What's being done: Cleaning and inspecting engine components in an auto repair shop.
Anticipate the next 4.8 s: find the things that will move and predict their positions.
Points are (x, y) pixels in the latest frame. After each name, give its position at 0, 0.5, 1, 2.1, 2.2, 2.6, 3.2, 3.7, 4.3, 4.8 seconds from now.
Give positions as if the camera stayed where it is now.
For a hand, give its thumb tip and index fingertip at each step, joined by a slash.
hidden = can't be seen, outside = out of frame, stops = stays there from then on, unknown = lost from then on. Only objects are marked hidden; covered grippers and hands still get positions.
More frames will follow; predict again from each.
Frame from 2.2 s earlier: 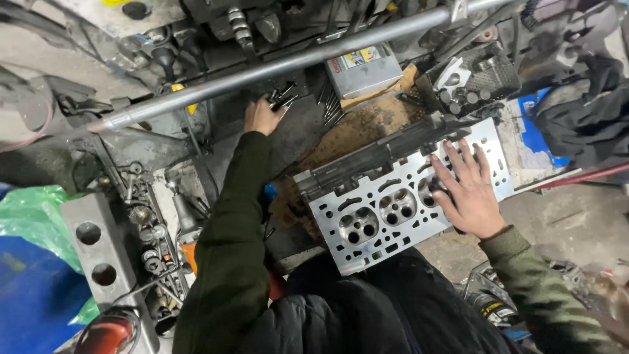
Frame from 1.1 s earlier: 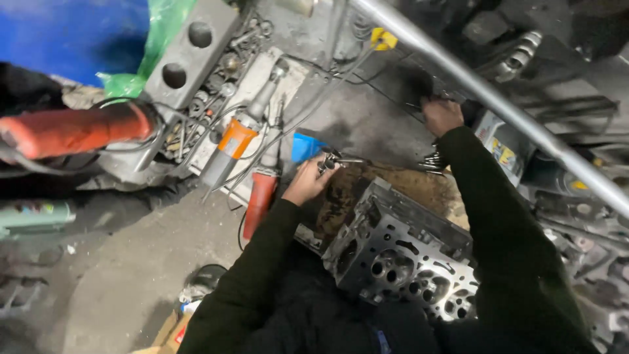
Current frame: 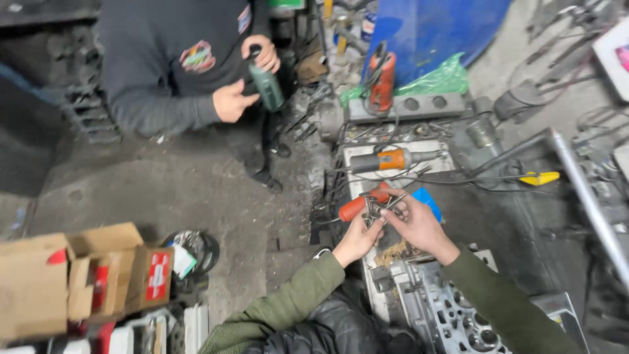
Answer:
bunch of engine valves: (374, 209) (447, 198) (498, 222) (462, 224) (455, 222) (459, 231) (452, 225) (448, 222) (443, 224) (456, 214)
second bunch of engine valves: (497, 299) (497, 299) (497, 299) (497, 299) (497, 299) (497, 299) (497, 298) (497, 288) (504, 289) (531, 270)
left hand: (386, 216)/(389, 213) (439, 217)/(449, 206) (482, 232)/(489, 228) (466, 230)/(460, 232) (461, 229)/(455, 232) (462, 236)/(456, 234) (457, 235)/(452, 233) (454, 232)/(449, 230) (450, 234)/(442, 232) (458, 230)/(455, 231)
right hand: (386, 215)/(384, 189) (468, 184)/(463, 172) (485, 238)/(484, 235) (495, 324)/(517, 298) (488, 327)/(520, 303) outside (508, 317)/(515, 295) (504, 304)/(511, 292) (512, 299)/(518, 294) (533, 289)/(557, 273)

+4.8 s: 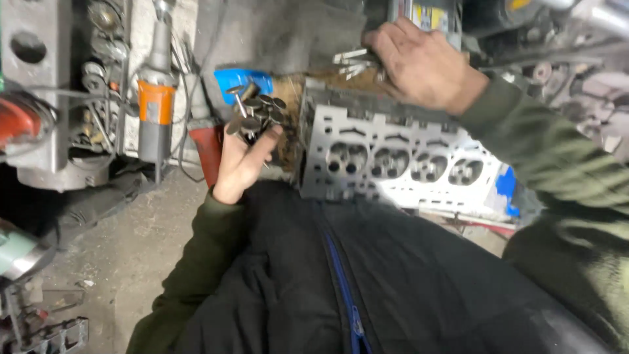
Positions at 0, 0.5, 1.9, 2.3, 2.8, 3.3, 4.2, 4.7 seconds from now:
bunch of engine valves: (255, 116) (360, 232) (468, 192) (488, 222) (508, 217) (506, 210) (466, 226) (416, 266)
second bunch of engine valves: (360, 63) (370, 311) hidden hidden hidden hidden hidden hidden
dark gray rag: (567, 198) (567, 198) (567, 198) (567, 198) (567, 198) (577, 190) (489, 212) (429, 262)
left hand: (276, 127)/(276, 126) (355, 244)/(366, 242) (467, 186)/(463, 187) (489, 210)/(492, 208) (500, 235)/(507, 216) (505, 218)/(512, 214) (475, 230)/(466, 225) (418, 264)/(415, 268)
right hand: (380, 77)/(378, 36) (378, 298)/(361, 289) (474, 223)/(477, 217) (501, 239)/(507, 198) (509, 232)/(522, 197) (548, 200)/(565, 190) (497, 213)/(491, 211) (437, 270)/(426, 261)

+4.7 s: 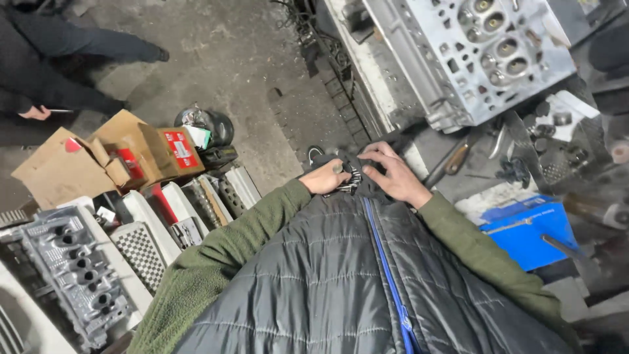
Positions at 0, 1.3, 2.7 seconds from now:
bunch of engine valves: (345, 179) (224, 109) (35, 37)
dark gray rag: (362, 172) (172, 70) outside
left hand: (349, 176)/(342, 181) (221, 102)/(222, 101) (34, 38)/(33, 35)
right hand: (364, 168)/(362, 157) (201, 78)/(204, 70) outside

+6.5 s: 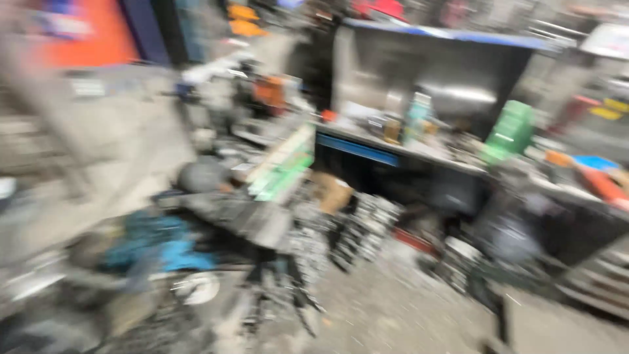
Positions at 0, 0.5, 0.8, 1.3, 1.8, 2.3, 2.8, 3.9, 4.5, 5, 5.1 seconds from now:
bunch of engine valves: hidden outside (571, 332) outside outside outside outside outside outside outside outside
left hand: outside/(304, 341) outside (566, 323)/(573, 321) outside outside outside outside outside outside outside outside
right hand: (304, 351)/(306, 339) outside (568, 351)/outside outside outside outside outside outside outside outside outside

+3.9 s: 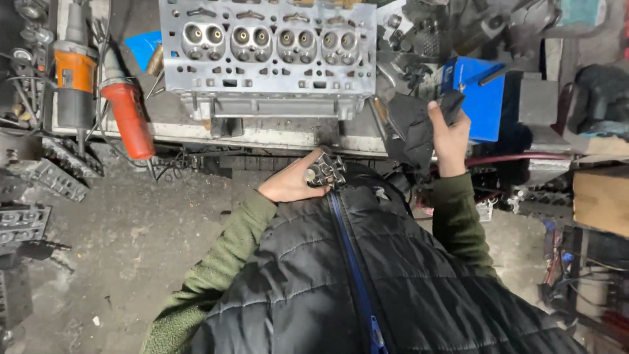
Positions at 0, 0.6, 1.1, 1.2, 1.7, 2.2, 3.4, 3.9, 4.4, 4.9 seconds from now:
bunch of engine valves: (325, 172) (293, 151) (296, 146) (314, 148) (363, 137) (411, 102) (490, 111) (481, 112) (477, 106) (477, 106)
single steel engine valve: hidden hidden hidden hidden (422, 134) (437, 117) (470, 177) (475, 162) (510, 162) (431, 154)
dark gray rag: (415, 126) (416, 109) (416, 109) (416, 109) (416, 109) (423, 107) (448, 152) (448, 149) (469, 145) (378, 145)
left hand: (328, 191)/(328, 153) (311, 170)/(297, 147) (311, 167)/(303, 143) (329, 167)/(325, 143) (376, 157)/(373, 131) (423, 119)/(423, 93) (471, 136)/(506, 106) (449, 121)/(492, 113) (477, 121)/(469, 100) (385, 142)/(367, 152)
right hand: (434, 104)/(437, 101) (316, 161)/(306, 153) (326, 157)/(318, 148) (338, 160)/(334, 153) (436, 127)/(424, 126) (428, 115)/(438, 110) (458, 174)/(466, 168) (465, 156)/(472, 152) (493, 160)/(490, 155) (428, 164)/(426, 157)

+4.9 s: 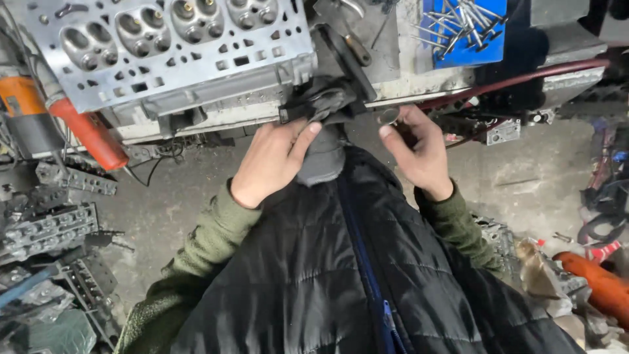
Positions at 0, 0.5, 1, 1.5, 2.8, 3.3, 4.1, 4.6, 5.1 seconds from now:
single steel engine valve: (388, 117) (271, 198) (181, 255) (198, 304) (500, 207) (600, 198) outside outside outside
dark gray rag: (319, 123) (249, 205) (185, 270) (217, 313) hidden hidden hidden hidden hidden
left hand: (319, 122)/(309, 133) (243, 237)/(233, 207) (192, 281)/(172, 275) (224, 309)/(219, 324) (506, 223)/(498, 189) (588, 183)/(610, 167) outside outside outside
right hand: (384, 131)/(384, 121) (264, 215)/(263, 210) (181, 273)/(160, 238) (205, 309)/(201, 310) (495, 217)/(493, 213) (596, 197)/(599, 193) outside outside outside

